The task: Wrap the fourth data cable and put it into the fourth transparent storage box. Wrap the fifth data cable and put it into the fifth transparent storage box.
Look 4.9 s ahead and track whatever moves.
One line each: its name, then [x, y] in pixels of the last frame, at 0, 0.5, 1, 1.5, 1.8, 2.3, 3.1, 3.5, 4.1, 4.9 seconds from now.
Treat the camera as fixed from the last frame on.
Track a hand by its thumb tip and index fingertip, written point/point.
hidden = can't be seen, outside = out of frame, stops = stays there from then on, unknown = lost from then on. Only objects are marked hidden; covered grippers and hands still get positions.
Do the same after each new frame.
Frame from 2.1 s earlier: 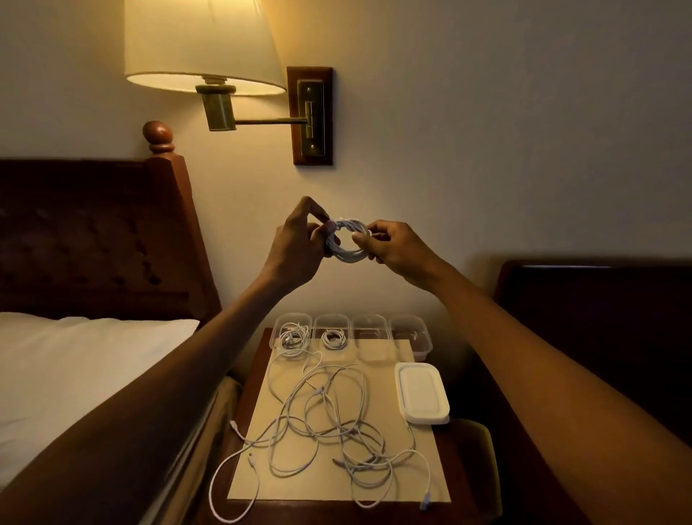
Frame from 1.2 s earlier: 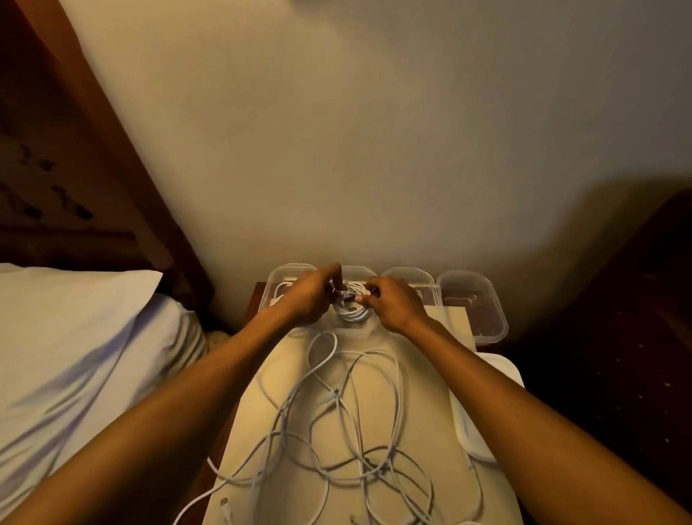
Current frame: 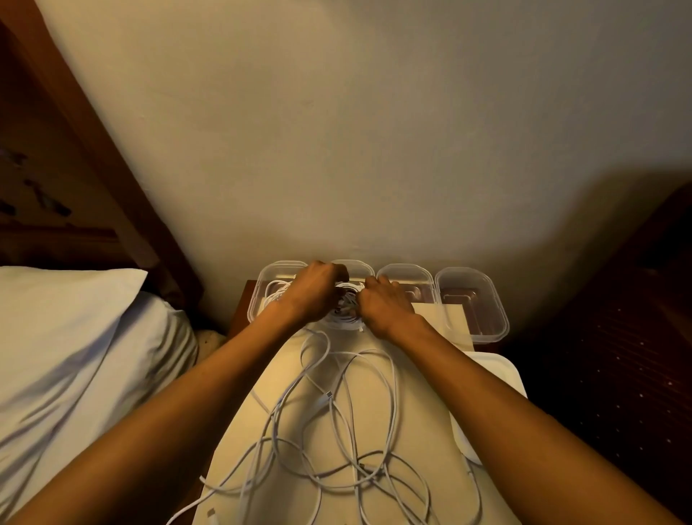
white data cable: [278, 409] [278, 409] [278, 409] [305, 327] [280, 241] [267, 198] outside hidden hidden hidden
left hand: [339, 291]/[344, 279] [332, 298]/[342, 283] [304, 285]/[316, 275] [298, 354]/[290, 365] [251, 264]/[250, 290] [221, 68]/[252, 58] outside/[203, 6] unknown
right hand: [358, 301]/[361, 292] [351, 306]/[357, 295] [351, 302]/[350, 289] [301, 333]/[301, 328] [278, 258]/[281, 259] [212, 455]/[181, 397] unknown

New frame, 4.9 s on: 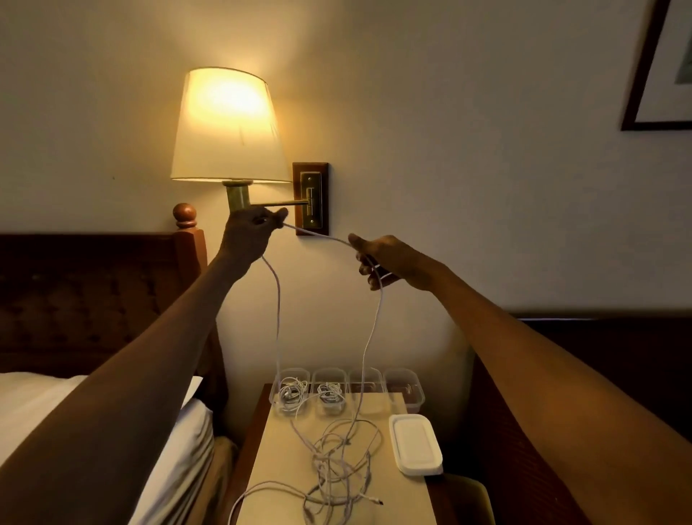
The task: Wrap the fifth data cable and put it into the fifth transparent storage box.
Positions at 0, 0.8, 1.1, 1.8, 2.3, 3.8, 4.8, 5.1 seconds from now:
white data cable: [320, 235] [335, 240] [336, 228] [341, 233] [336, 243] [348, 241] [376, 250] [360, 262]
left hand: [285, 213]/[281, 226] [319, 254]/[321, 236] [301, 214]/[308, 215] [300, 220]/[307, 220] [321, 248]/[328, 251] [328, 213]/[330, 212] [354, 255]/[359, 262] [346, 221]/[342, 217]
right hand: [350, 239]/[358, 265] [354, 237]/[362, 260] [349, 251]/[361, 274] [352, 259]/[364, 287] [343, 242]/[348, 271] [348, 239]/[320, 256] [370, 214]/[366, 234] [350, 240]/[331, 260]

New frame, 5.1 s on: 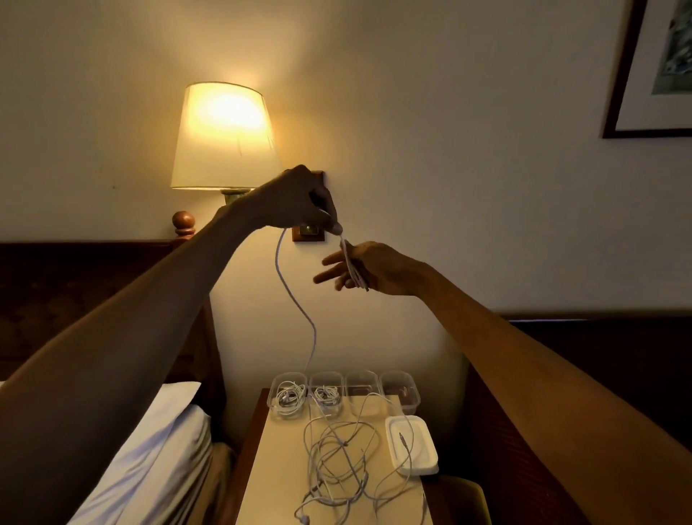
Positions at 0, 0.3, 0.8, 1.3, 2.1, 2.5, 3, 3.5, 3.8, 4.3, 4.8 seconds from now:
white data cable: [353, 266] [353, 249] [369, 232] [345, 270] [372, 243] [350, 270] [360, 243] [357, 262] [351, 277] [360, 238] [358, 264]
left hand: [339, 228]/[336, 224] [324, 212]/[328, 209] [350, 268]/[362, 272] [329, 223]/[325, 220] [341, 260]/[343, 274] [330, 230]/[325, 226] [321, 260]/[329, 263] [334, 259]/[339, 268] [333, 235]/[328, 231] [326, 260]/[334, 269] [346, 266]/[348, 275]
right hand: [344, 246]/[326, 265] [348, 224]/[322, 239] [370, 203]/[355, 210] [336, 251]/[312, 279] [364, 212]/[358, 230] [340, 249]/[319, 280] [357, 213]/[324, 227] [349, 232]/[343, 248] [342, 247]/[318, 285] [364, 207]/[330, 220] [351, 230]/[347, 265]

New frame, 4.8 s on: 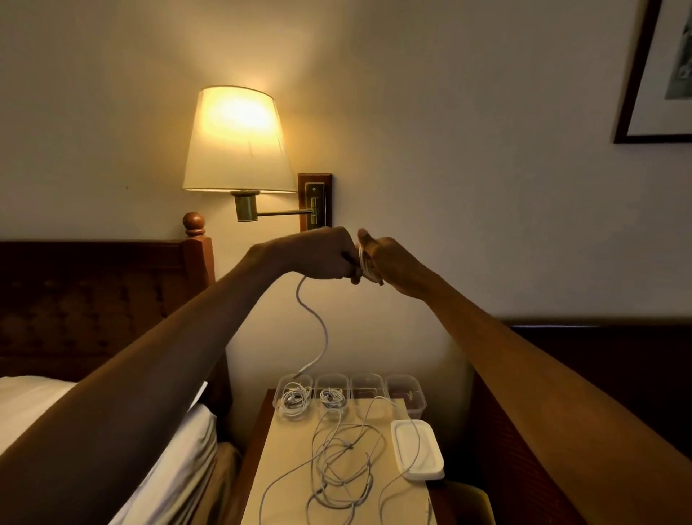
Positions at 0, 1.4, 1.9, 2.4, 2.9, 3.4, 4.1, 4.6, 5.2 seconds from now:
white data cable: [368, 266] [368, 255] [372, 260] [354, 294] [354, 276] [355, 268] [355, 260] [359, 263] [354, 266]
left hand: [356, 268]/[358, 278] [343, 262]/[349, 269] [361, 283]/[369, 290] [336, 255]/[344, 253] [340, 248]/[338, 251] [341, 234]/[340, 235] [339, 245]/[347, 240] [363, 257]/[364, 242] [354, 233]/[351, 230]
right hand: [361, 232]/[356, 268] [370, 226]/[349, 247] [376, 230]/[358, 245] [341, 262]/[322, 295] [348, 236]/[339, 273] [368, 228]/[353, 260] [366, 228]/[350, 246] [369, 233]/[350, 250] [363, 237]/[354, 263]

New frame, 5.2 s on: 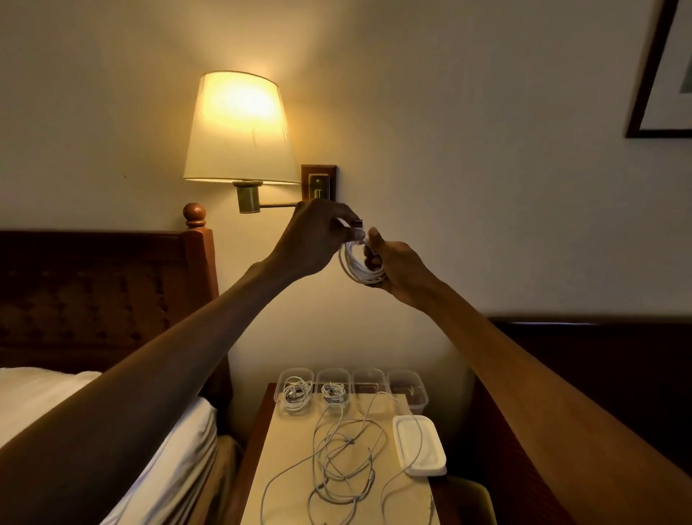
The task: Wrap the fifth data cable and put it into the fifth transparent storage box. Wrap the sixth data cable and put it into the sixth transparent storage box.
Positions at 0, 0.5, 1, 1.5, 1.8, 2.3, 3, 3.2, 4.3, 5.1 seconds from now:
white data cable: [361, 261] [359, 260] [351, 265] [357, 249] [355, 253] [361, 254] [353, 278] [345, 307] [367, 379] [371, 392]
left hand: [363, 227]/[359, 223] [320, 215]/[311, 202] [319, 239]/[323, 232] [339, 232]/[343, 238] [359, 261]/[340, 225] [349, 236]/[349, 235] [330, 261]/[330, 256] [324, 291]/[326, 290] [361, 371]/[362, 369] [370, 380]/[369, 374]
right hand: [372, 231]/[361, 257] [366, 231]/[356, 254] [356, 233]/[346, 256] [361, 222]/[354, 238] [359, 228]/[349, 243] [370, 228]/[359, 245] [366, 258]/[351, 272] [358, 299]/[349, 304] [371, 372]/[376, 377] [383, 382]/[384, 373]

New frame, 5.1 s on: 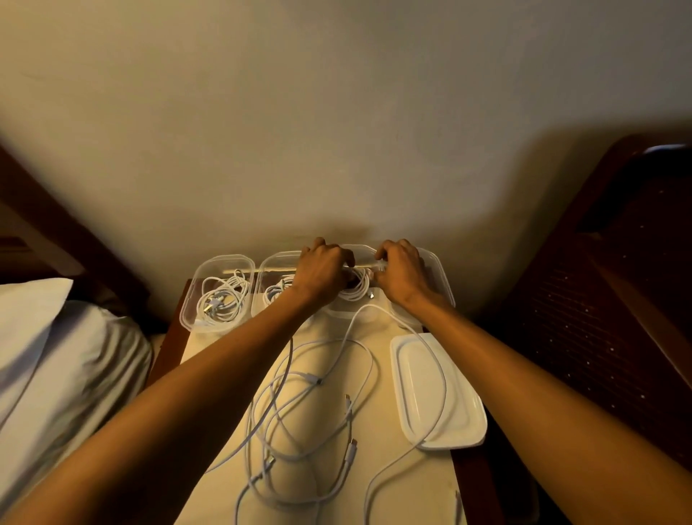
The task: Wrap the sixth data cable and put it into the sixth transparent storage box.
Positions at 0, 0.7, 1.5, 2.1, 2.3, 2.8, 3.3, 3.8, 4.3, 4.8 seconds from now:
left hand: [352, 270]/[351, 258] [324, 339]/[331, 294] unknown
right hand: [376, 274]/[377, 256] [356, 317]/[363, 322] unknown

